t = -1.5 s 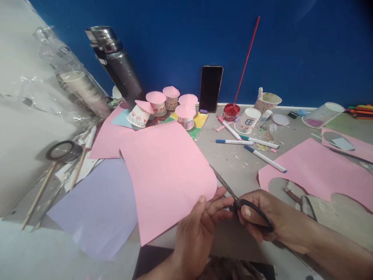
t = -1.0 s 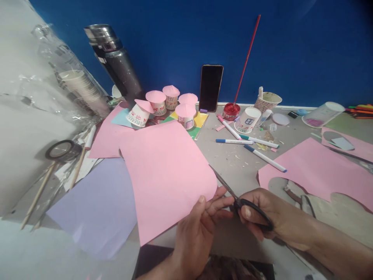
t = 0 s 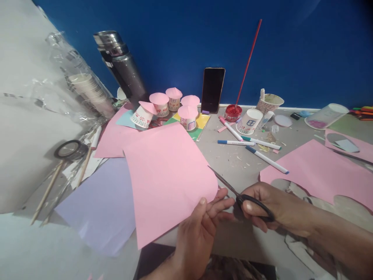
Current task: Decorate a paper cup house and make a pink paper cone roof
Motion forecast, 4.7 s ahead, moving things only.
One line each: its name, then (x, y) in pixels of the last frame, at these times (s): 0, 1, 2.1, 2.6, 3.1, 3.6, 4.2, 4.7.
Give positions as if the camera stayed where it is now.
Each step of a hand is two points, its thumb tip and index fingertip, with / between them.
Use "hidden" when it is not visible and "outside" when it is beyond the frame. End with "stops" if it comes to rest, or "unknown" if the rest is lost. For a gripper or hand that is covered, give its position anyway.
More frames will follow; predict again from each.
pink paper sheet: (167, 179) (168, 180) (153, 204) (162, 201) (172, 198) (181, 194) (180, 194) (185, 177)
black scissors: (238, 196) (239, 191) (236, 251) (266, 274) (260, 269) (263, 269) (265, 265) (268, 253)
left hand: (205, 195)/(221, 194) (206, 195)/(222, 195) (168, 230)/(175, 216) unknown
right hand: (240, 203)/(251, 221) (238, 204)/(257, 213) outside outside outside outside outside (269, 271)/outside

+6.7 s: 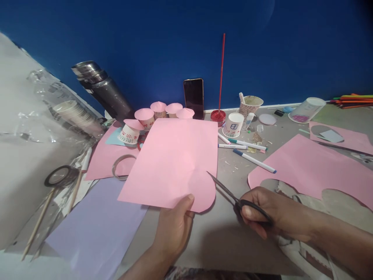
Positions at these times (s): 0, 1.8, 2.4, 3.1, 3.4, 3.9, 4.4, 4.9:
pink paper sheet: (175, 163) hidden (181, 166) (183, 165) (184, 165) (185, 164) (186, 164) (184, 169)
right hand: (237, 210)/(255, 226) (240, 216)/(259, 222) (242, 218)/(263, 227) (245, 219)/(262, 228) (246, 220)/(262, 226) (247, 219)/(263, 226) (247, 222)/(262, 225) (247, 224)/(261, 228)

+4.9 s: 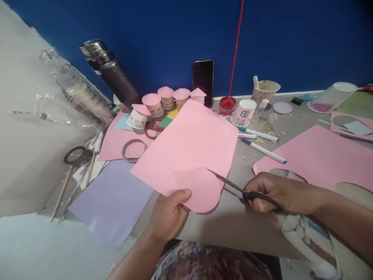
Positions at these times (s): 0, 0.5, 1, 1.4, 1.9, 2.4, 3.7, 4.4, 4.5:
pink paper sheet: (190, 153) (193, 154) (194, 155) (196, 155) (199, 157) (201, 159) (209, 170) stops
black scissors: (244, 192) (245, 193) (245, 194) (245, 193) (246, 195) (247, 197) (247, 202) stops
left hand: (190, 186)/(195, 171) (196, 190)/(198, 172) (196, 191)/(198, 173) (194, 188)/(200, 174) (189, 184)/(199, 178) (191, 189)/(200, 186) (190, 196)/(197, 187) (192, 195)/(198, 190) (193, 192)/(199, 193)
right hand: (251, 207)/(264, 213) (255, 208)/(266, 216) (253, 211)/(265, 215) (251, 212)/(267, 214) (250, 214)/(266, 215) (251, 219)/(265, 215) (252, 225)/(267, 221) stops

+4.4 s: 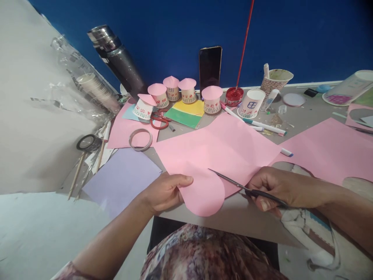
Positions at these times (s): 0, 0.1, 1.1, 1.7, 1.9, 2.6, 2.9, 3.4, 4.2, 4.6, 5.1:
pink paper sheet: (214, 157) (214, 157) (221, 153) (219, 143) (218, 143) (219, 147) (218, 147) (218, 148) (217, 149) stops
black scissors: (247, 190) (248, 190) (242, 188) (238, 179) stops
left hand: (194, 180)/(201, 177) (195, 178)/(201, 179) (190, 162)/(195, 164) (194, 155)/(201, 158) (194, 156)/(200, 161) (194, 159)/(200, 161) (194, 159)/(200, 164) (194, 160)/(202, 161) (195, 161)/(200, 164) (195, 163)/(199, 166) (194, 163)/(198, 167)
right hand: (251, 210)/(267, 209) (250, 211)/(266, 208) (249, 200)/(253, 211) (247, 192)/(249, 202) (246, 193)/(253, 202) (238, 193)/(256, 201) (237, 196)/(257, 200) (240, 195)/(255, 198) stops

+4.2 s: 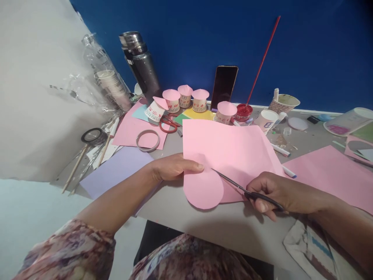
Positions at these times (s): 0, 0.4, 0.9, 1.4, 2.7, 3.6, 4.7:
pink paper sheet: (228, 161) (228, 163) (227, 164) (227, 164) (228, 173) (240, 157) (237, 159)
black scissors: (247, 192) (245, 193) (245, 192) (244, 193) (240, 201) (241, 184) (237, 188)
left hand: (206, 170)/(209, 173) (205, 171)/(208, 175) (205, 171)/(207, 176) (205, 172)/(207, 177) (205, 184)/(206, 184) (210, 161)/(209, 163) (207, 164)/(200, 168)
right hand: (250, 211)/(265, 214) (246, 210)/(262, 214) (249, 211)/(263, 214) (247, 212)/(262, 214) (242, 221)/(259, 222) (236, 196)/(252, 207) (233, 203)/(249, 209)

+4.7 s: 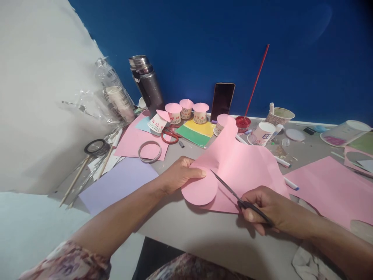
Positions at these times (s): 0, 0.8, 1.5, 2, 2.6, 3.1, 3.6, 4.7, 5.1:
pink paper sheet: (239, 171) (239, 177) (239, 181) (241, 183) (240, 184) (237, 184) (241, 179) (239, 178) (238, 178)
black scissors: (240, 201) (239, 205) (239, 208) (239, 209) (237, 210) (238, 214) (240, 199) (237, 201) (236, 200)
left hand: (210, 176)/(203, 180) (207, 181)/(199, 185) (205, 187)/(204, 191) (204, 191)/(199, 195) (205, 195)/(199, 198) (204, 198)/(196, 201) (209, 172)/(205, 176) (209, 170)/(203, 177) (208, 171)/(201, 179)
right hand: (237, 218)/(253, 224) (237, 221)/(257, 230) (238, 225)/(257, 233) (238, 225)/(256, 235) (237, 228)/(257, 238) (238, 232)/(257, 242) (238, 210)/(257, 227) (238, 216)/(252, 229) (235, 218)/(253, 230)

